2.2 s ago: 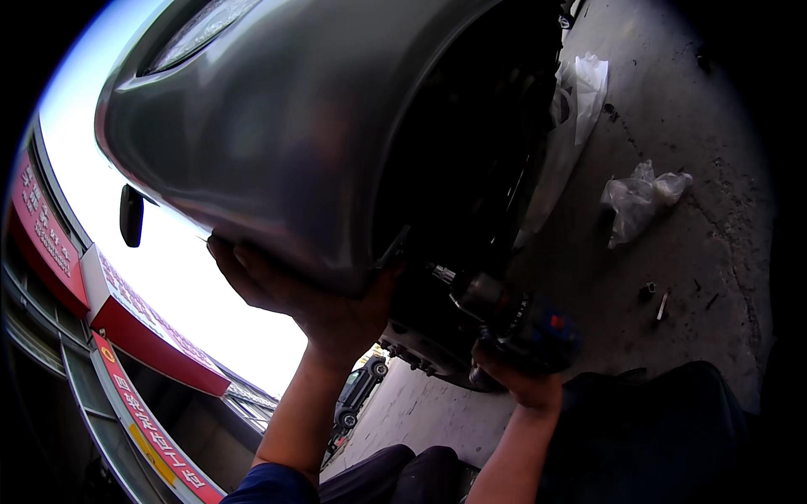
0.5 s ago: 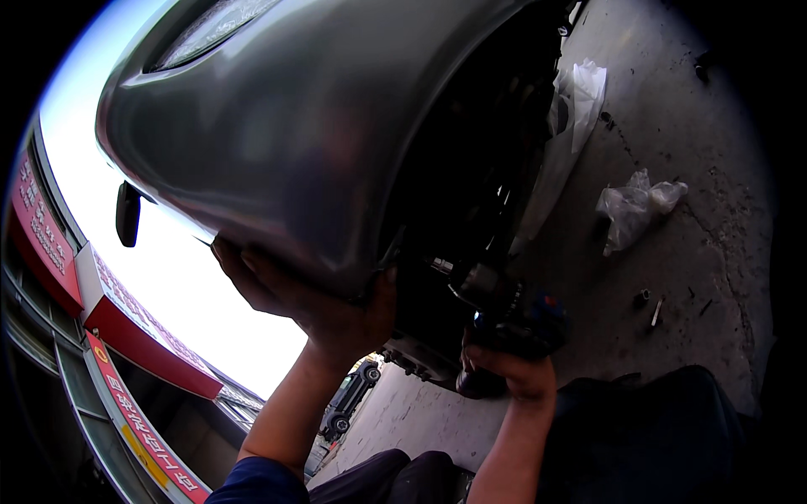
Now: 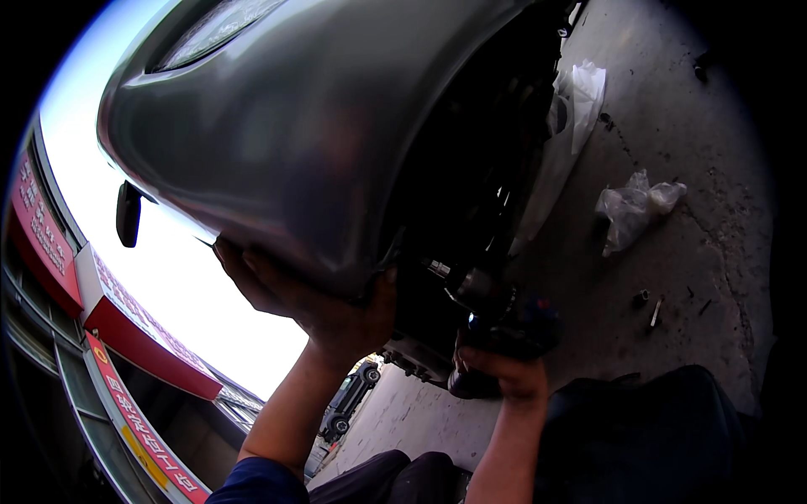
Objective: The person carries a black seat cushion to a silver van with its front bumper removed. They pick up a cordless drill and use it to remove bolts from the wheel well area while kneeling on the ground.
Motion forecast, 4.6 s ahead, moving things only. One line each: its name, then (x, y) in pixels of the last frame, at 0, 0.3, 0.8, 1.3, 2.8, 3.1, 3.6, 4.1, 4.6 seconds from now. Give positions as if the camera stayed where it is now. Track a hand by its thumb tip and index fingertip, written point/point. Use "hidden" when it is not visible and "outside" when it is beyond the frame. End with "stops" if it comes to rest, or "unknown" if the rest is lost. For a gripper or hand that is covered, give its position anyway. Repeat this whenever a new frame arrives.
blue cordless drill: (504, 314) (504, 312) (504, 309) (503, 306) (501, 327) (496, 327) (494, 333) (495, 337) (496, 345)
left hand: (387, 264)/(244, 252) (396, 265)/(243, 255) (391, 261)/(245, 255) (390, 260)/(248, 255) (379, 339)/(315, 310) (431, 298)/(411, 235) (399, 258)/(372, 204) (397, 259)/(385, 206) (417, 259)/(403, 218)
right hand: (463, 358)/(468, 317) (461, 356)/(465, 312) (461, 353)/(464, 318) (461, 352)/(464, 317) (451, 363)/(456, 331) (449, 360)/(461, 324) (449, 367)/(463, 328) (445, 368)/(462, 327) (444, 375)/(460, 336)

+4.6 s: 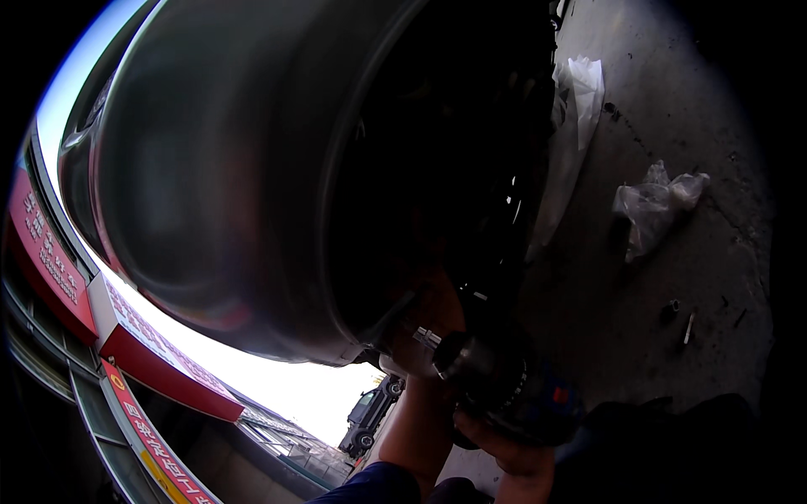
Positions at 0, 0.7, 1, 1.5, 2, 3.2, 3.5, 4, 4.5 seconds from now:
blue cordless drill: (514, 387) (504, 410) (501, 410) (498, 415) (494, 420) (485, 426) stops
left hand: (416, 301)/(396, 253) (427, 303)/(415, 266) (421, 303)/(409, 266) (415, 299)/(407, 261) (409, 296)/(401, 256) (396, 303)/(409, 287) (410, 309)/(388, 249) (418, 295)/(400, 255) (410, 304)/(381, 247)
right hand: (456, 423)/(474, 378) (453, 430)/(459, 397) (454, 431)/(469, 411) (461, 435)/(467, 410) (449, 431)/(466, 403) (455, 426)/(468, 402) (459, 423)/(468, 402) (465, 414)/(465, 397) (457, 421)/(460, 398)

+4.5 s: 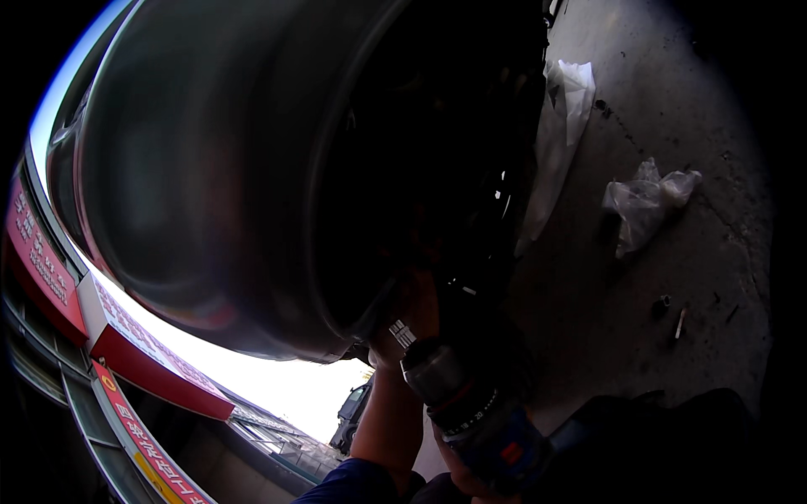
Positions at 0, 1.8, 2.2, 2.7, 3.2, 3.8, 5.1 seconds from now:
blue cordless drill: (474, 417) (493, 433) (491, 426) (481, 431) (477, 434) (474, 434) (472, 429)
long black screw: hidden (397, 333) (401, 318) (401, 320) (399, 315) stops
left hand: (402, 298)/(373, 240) (441, 291)/(413, 289) (435, 288)/(416, 279) (464, 291)/(419, 294) (456, 279)/(416, 290) (455, 279)/(411, 292) (450, 274)/(412, 289)
right hand: (450, 415)/(453, 393) (457, 430)/(464, 402) (450, 429)/(459, 401) (447, 424)/(459, 403) (446, 430)/(460, 405) (443, 427)/(461, 403) (440, 425)/(459, 402)

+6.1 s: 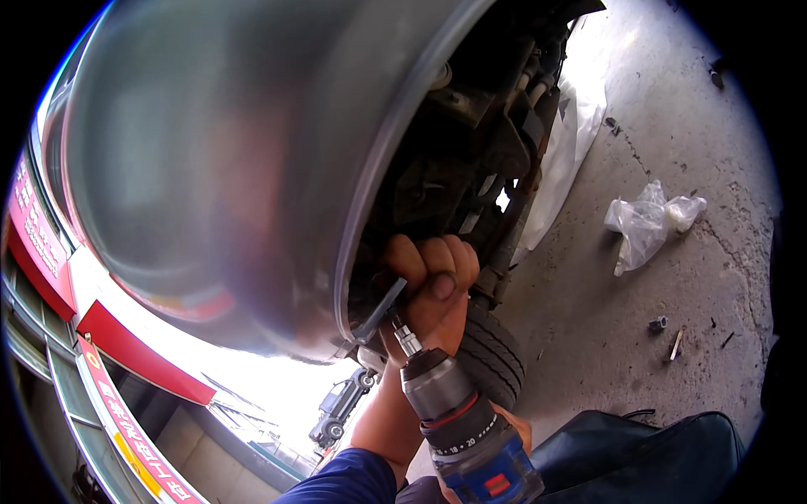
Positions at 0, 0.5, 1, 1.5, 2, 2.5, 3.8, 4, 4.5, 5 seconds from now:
blue cordless drill: (467, 437) (470, 434) (484, 427) (484, 424) (482, 421) (490, 415) (483, 418) (490, 421) (482, 426) (492, 429)
left hand: (457, 285)/(417, 291) (456, 288)/(415, 293) (461, 287)/(423, 297) (460, 284)/(418, 297) (460, 285)/(415, 297) (457, 279)/(416, 294) (298, 364)/(352, 295) (285, 367)/(370, 286) (279, 376)/(375, 286) (284, 390)/(380, 290)
right hand: (432, 432)/(454, 408) (437, 422)/(451, 404) (451, 422)/(463, 400) (454, 421)/(464, 397) (437, 426)/(457, 395) (449, 416)/(458, 390) (448, 434)/(486, 389) (446, 440)/(469, 401) (454, 430)/(459, 402) (449, 430)/(461, 402)

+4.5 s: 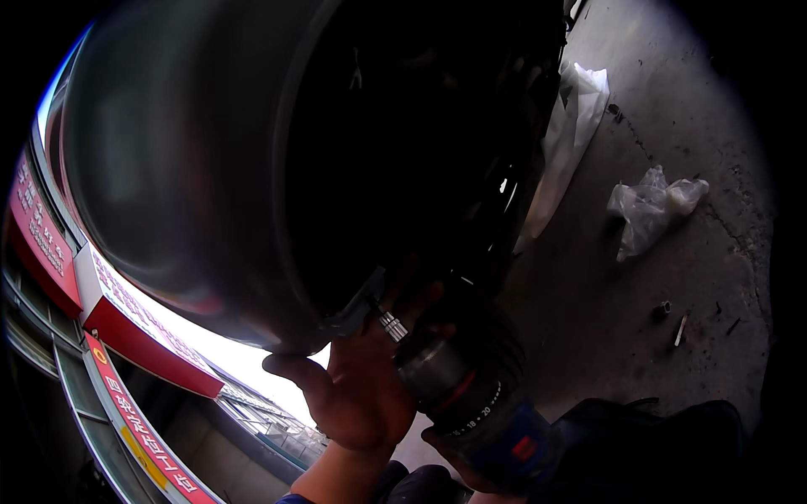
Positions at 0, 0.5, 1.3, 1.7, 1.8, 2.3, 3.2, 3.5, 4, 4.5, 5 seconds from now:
blue cordless drill: (477, 411) (487, 415) (482, 425) (481, 427) (481, 427) (495, 426) (513, 426) (607, 397) (565, 301) (567, 310) (608, 359)
long black screw: hidden (374, 304) (375, 310) (370, 307) (369, 308) (375, 310) (382, 315) (548, 322) (700, 316) (738, 337) (738, 337)
short black screw: (719, 307) (719, 307) (719, 307) (719, 307) (719, 307) (719, 307) (719, 307) (719, 307) (719, 307) (718, 308) (632, 286)
left hand: (267, 352)/(363, 264) (269, 364)/(367, 267) (348, 324)/(390, 289) (347, 324)/(383, 286) (350, 323)/(384, 286) (354, 325)/(387, 298) (347, 331)/(398, 317) (467, 335)/(484, 321) (692, 334)/(688, 324) (715, 302)/(710, 289) (596, 241)/(593, 237)
right hand: (448, 414)/(453, 386) (444, 415)/(455, 386) (471, 414)/(467, 397) (480, 411)/(466, 399) (477, 415)/(472, 398) (469, 420)/(480, 396) (475, 416)/(486, 393) (533, 412)/(534, 374) (545, 346)/(550, 331) (536, 339)/(545, 328) (554, 362)/(560, 335)

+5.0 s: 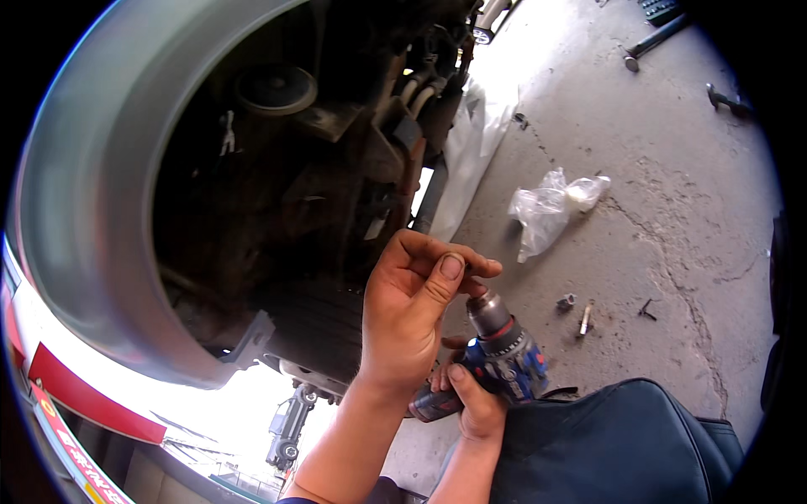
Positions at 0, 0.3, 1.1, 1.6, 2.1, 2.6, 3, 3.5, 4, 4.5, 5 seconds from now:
blue cordless drill: (507, 355) (492, 371) (468, 377) (426, 363) (402, 364) (398, 365) (401, 364) (397, 364) (402, 373) (404, 391) (414, 386)
short black screw: (511, 288) (401, 283) (369, 301) (305, 300) (277, 305) (275, 308) (276, 307) (281, 305) (281, 310) hidden hidden
left hand: (458, 256)/(457, 252) (376, 266)/(365, 239) (364, 287)/(350, 250) (292, 309)/(307, 290) (284, 322)/(272, 293) (285, 319)/(273, 292) (283, 319)/(271, 293) (262, 299)/(262, 262) (258, 260)/(277, 295) (265, 311)/(266, 344) (267, 265)/(267, 339)
right hand: (451, 365)/(456, 339) (424, 394)/(438, 367) (423, 400)/(443, 372) (380, 400)/(397, 361) (354, 400)/(365, 359) (351, 401)/(361, 358) (354, 402)/(367, 356) (349, 403)/(358, 359) (351, 410)/(360, 372) (382, 393)/(379, 367) (350, 417)/(375, 367)

